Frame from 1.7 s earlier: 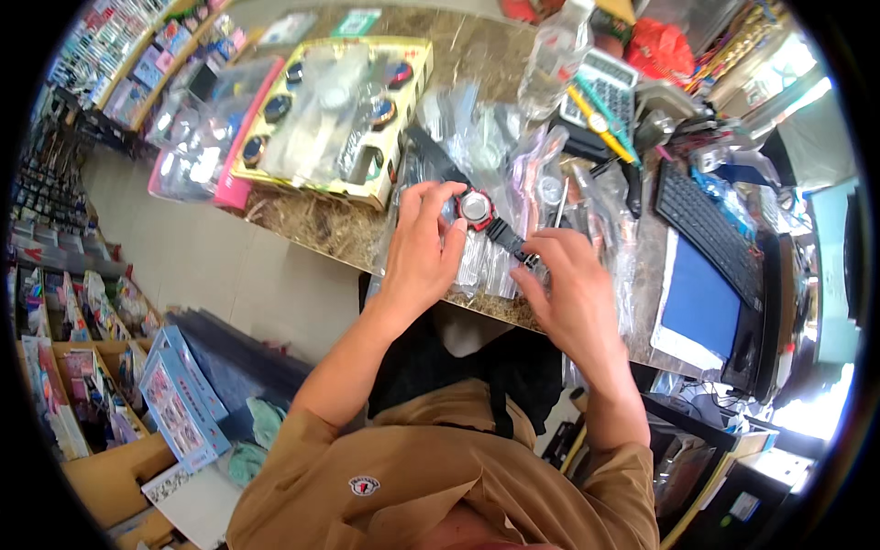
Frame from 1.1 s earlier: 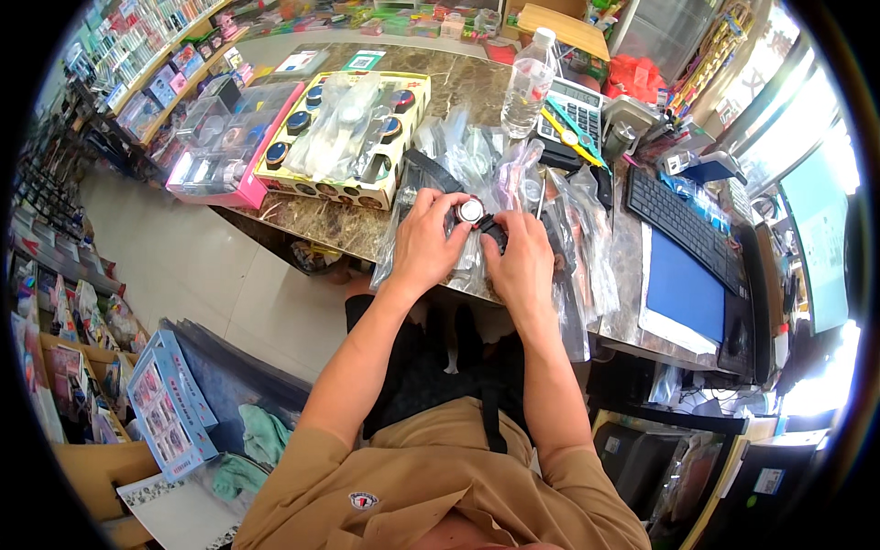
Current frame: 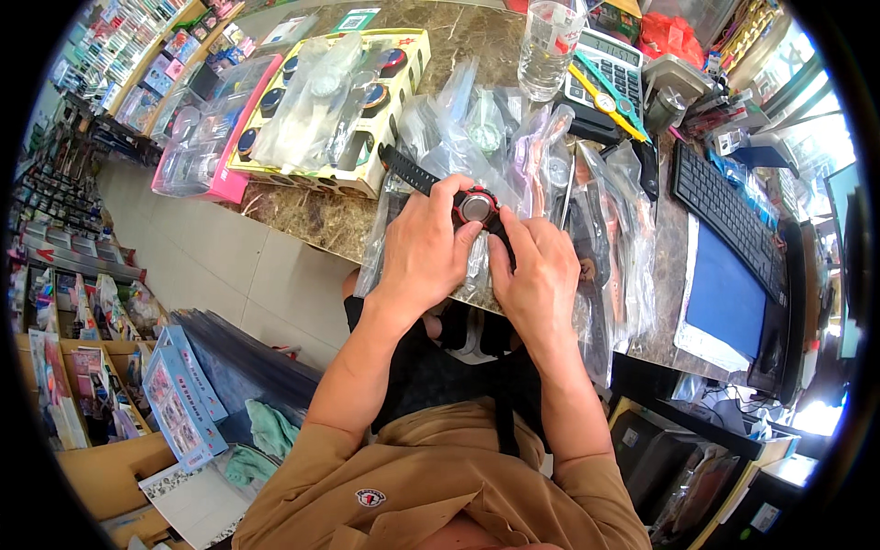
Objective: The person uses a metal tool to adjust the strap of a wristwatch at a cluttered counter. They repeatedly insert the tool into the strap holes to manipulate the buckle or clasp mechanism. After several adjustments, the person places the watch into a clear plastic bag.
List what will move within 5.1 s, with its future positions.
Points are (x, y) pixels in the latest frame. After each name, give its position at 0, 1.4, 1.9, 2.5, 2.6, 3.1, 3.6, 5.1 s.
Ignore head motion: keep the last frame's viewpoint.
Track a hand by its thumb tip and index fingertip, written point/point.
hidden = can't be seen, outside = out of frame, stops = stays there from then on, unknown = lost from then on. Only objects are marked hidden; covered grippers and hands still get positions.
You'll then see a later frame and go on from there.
metal tweezers: (569, 190) (577, 206) (566, 256) (553, 278) (551, 271) (554, 274) (553, 276) (535, 289)
right hand: (497, 241)/(505, 210) (603, 186)/(601, 147) (512, 226)/(513, 214) (511, 245)/(518, 234) (512, 235)/(520, 224) (504, 232)/(515, 225) (504, 232)/(514, 225) (502, 244)/(504, 233)

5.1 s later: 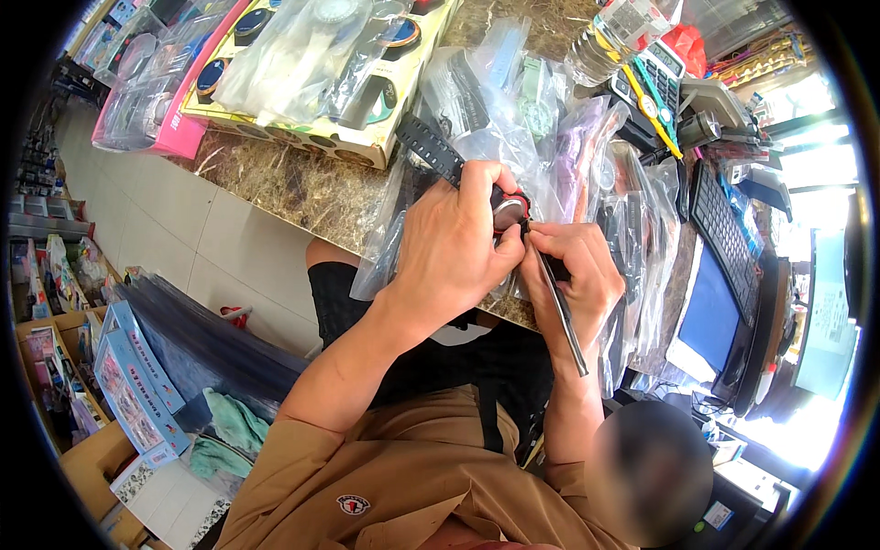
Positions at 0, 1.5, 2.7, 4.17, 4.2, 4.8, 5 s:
metal tweezers: (557, 298) (572, 287) (573, 291) (577, 285) stops
left hand: (510, 224)/(500, 181) (515, 227)/(504, 186) (512, 229)/(507, 194) (514, 232)/(511, 201) stops

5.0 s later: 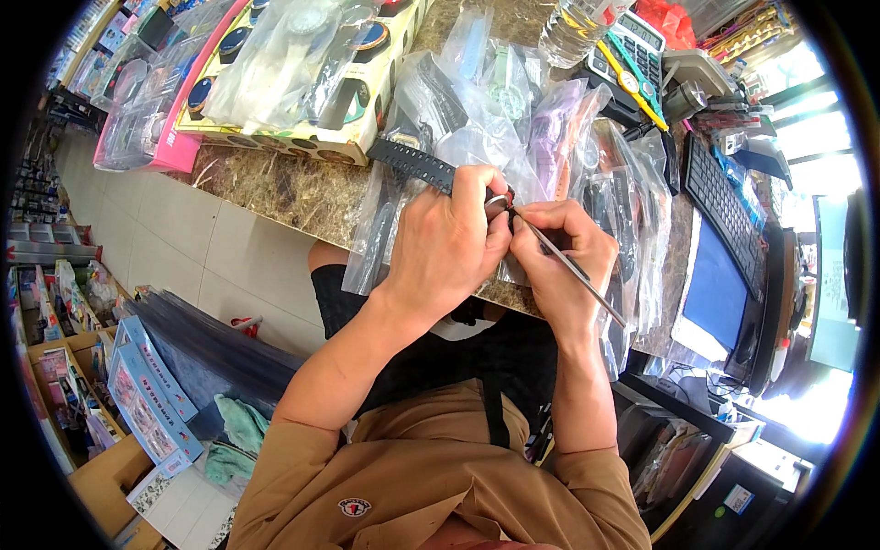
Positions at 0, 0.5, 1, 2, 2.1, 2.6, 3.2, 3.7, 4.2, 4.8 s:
red and black wristwatch: (496, 203) (496, 201) (495, 202) (493, 203) (494, 204) (490, 203) (489, 202) (487, 203) (481, 196) (476, 193)
left hand: (500, 216)/(492, 183) (500, 210)/(491, 178) (500, 211)/(490, 176) (499, 211)/(489, 176) (499, 212)/(489, 177) (494, 210)/(483, 175) (495, 210)/(482, 176) (493, 212)/(481, 175) (492, 205)/(465, 165) (489, 201)/(458, 162)

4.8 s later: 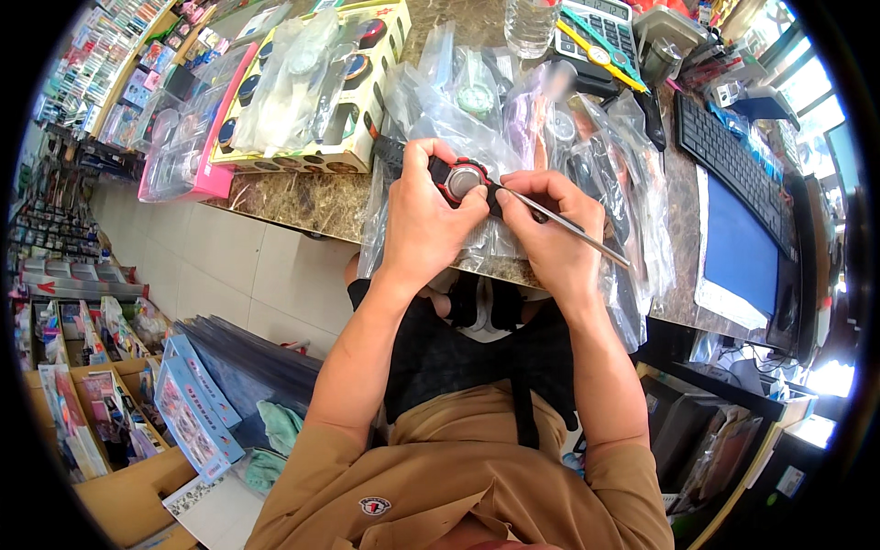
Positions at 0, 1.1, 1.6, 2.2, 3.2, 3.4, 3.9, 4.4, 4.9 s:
red and black wristwatch: (465, 181) (460, 154) (505, 171) (514, 186) (527, 166) (554, 153) (521, 171) (523, 187) (542, 211)
metal tweezers: (564, 225) (608, 126) stops
left hand: (479, 188)/(445, 157) (484, 155)/(435, 132) (513, 185)/(477, 158) (526, 209)/(490, 180) (516, 208)/(459, 130) (481, 151)/(440, 96) (524, 147)/(517, 144) (523, 159)/(525, 158) (558, 205)/(551, 185)
right hand: (506, 196)/(512, 185) (497, 167)/(506, 145) (540, 165)/(524, 170) (541, 181)/(536, 179) (552, 167)/(542, 167) (576, 152)/(573, 150) (551, 165)/(541, 141) (562, 179)/(558, 147) (567, 198)/(573, 192)

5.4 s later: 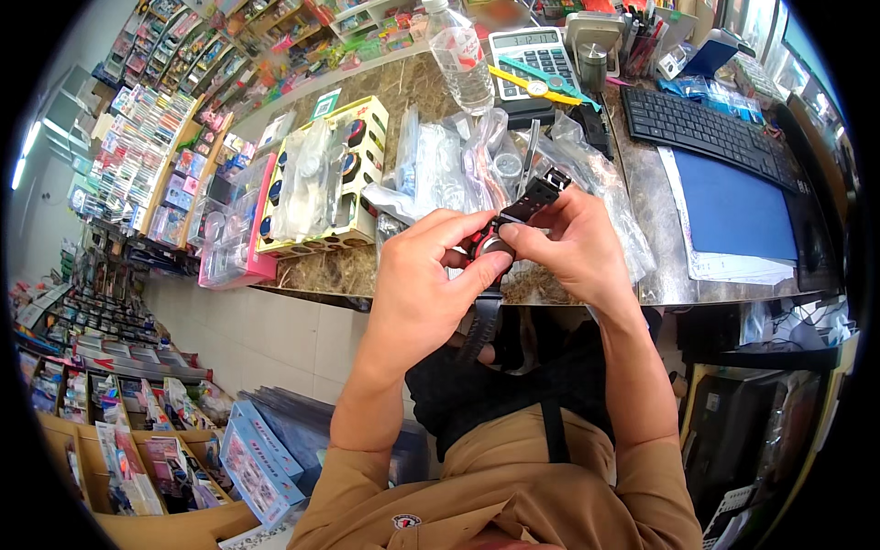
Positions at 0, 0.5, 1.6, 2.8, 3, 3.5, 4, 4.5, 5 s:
red and black wristwatch: (491, 247) (491, 252) (497, 273) (488, 266) (486, 265) (485, 263) (506, 241) (462, 240) (476, 237)
left hand: (503, 258)/(493, 214) (502, 264)/(494, 221) (504, 270)/(499, 235) (491, 254)/(492, 232) (485, 247)/(488, 229) (486, 238)/(494, 234) (505, 227)/(505, 213) (473, 226)/(472, 225) (493, 232)/(480, 229)
right hand: (502, 232)/(508, 222) (505, 238)/(510, 230) (514, 250)/(525, 246) (515, 257)/(514, 249) (520, 258)/(515, 246) (524, 253)/(517, 238) (522, 238)/(527, 232) (521, 237)/(523, 219) (518, 180)/(552, 187)

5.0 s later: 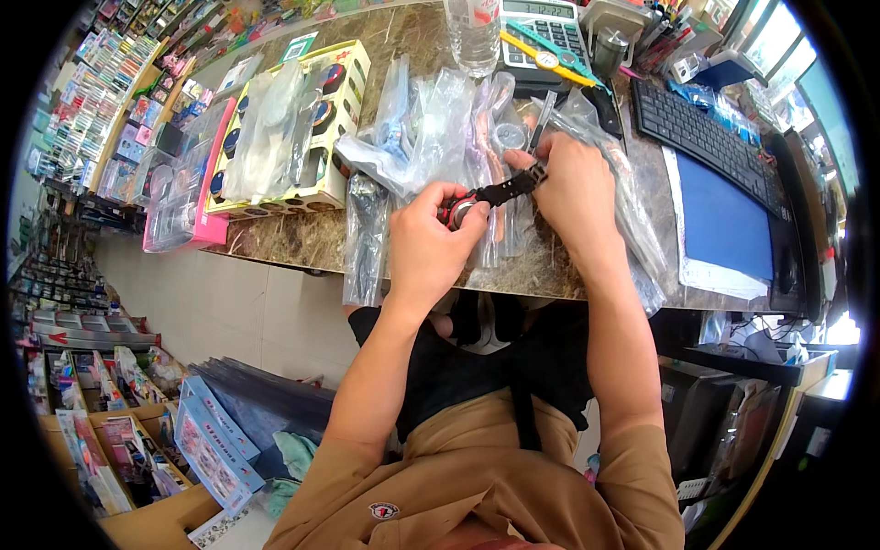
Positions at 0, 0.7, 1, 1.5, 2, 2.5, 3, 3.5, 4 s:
metal tweezers: (540, 126) (561, 253) (544, 256) (532, 253) (520, 259) (522, 253) (522, 255) stops
right hand: (516, 155)/(550, 168) (510, 226)/(521, 214) (501, 225)/(510, 215) (494, 223)/(503, 214) (489, 221)/(497, 211) stops

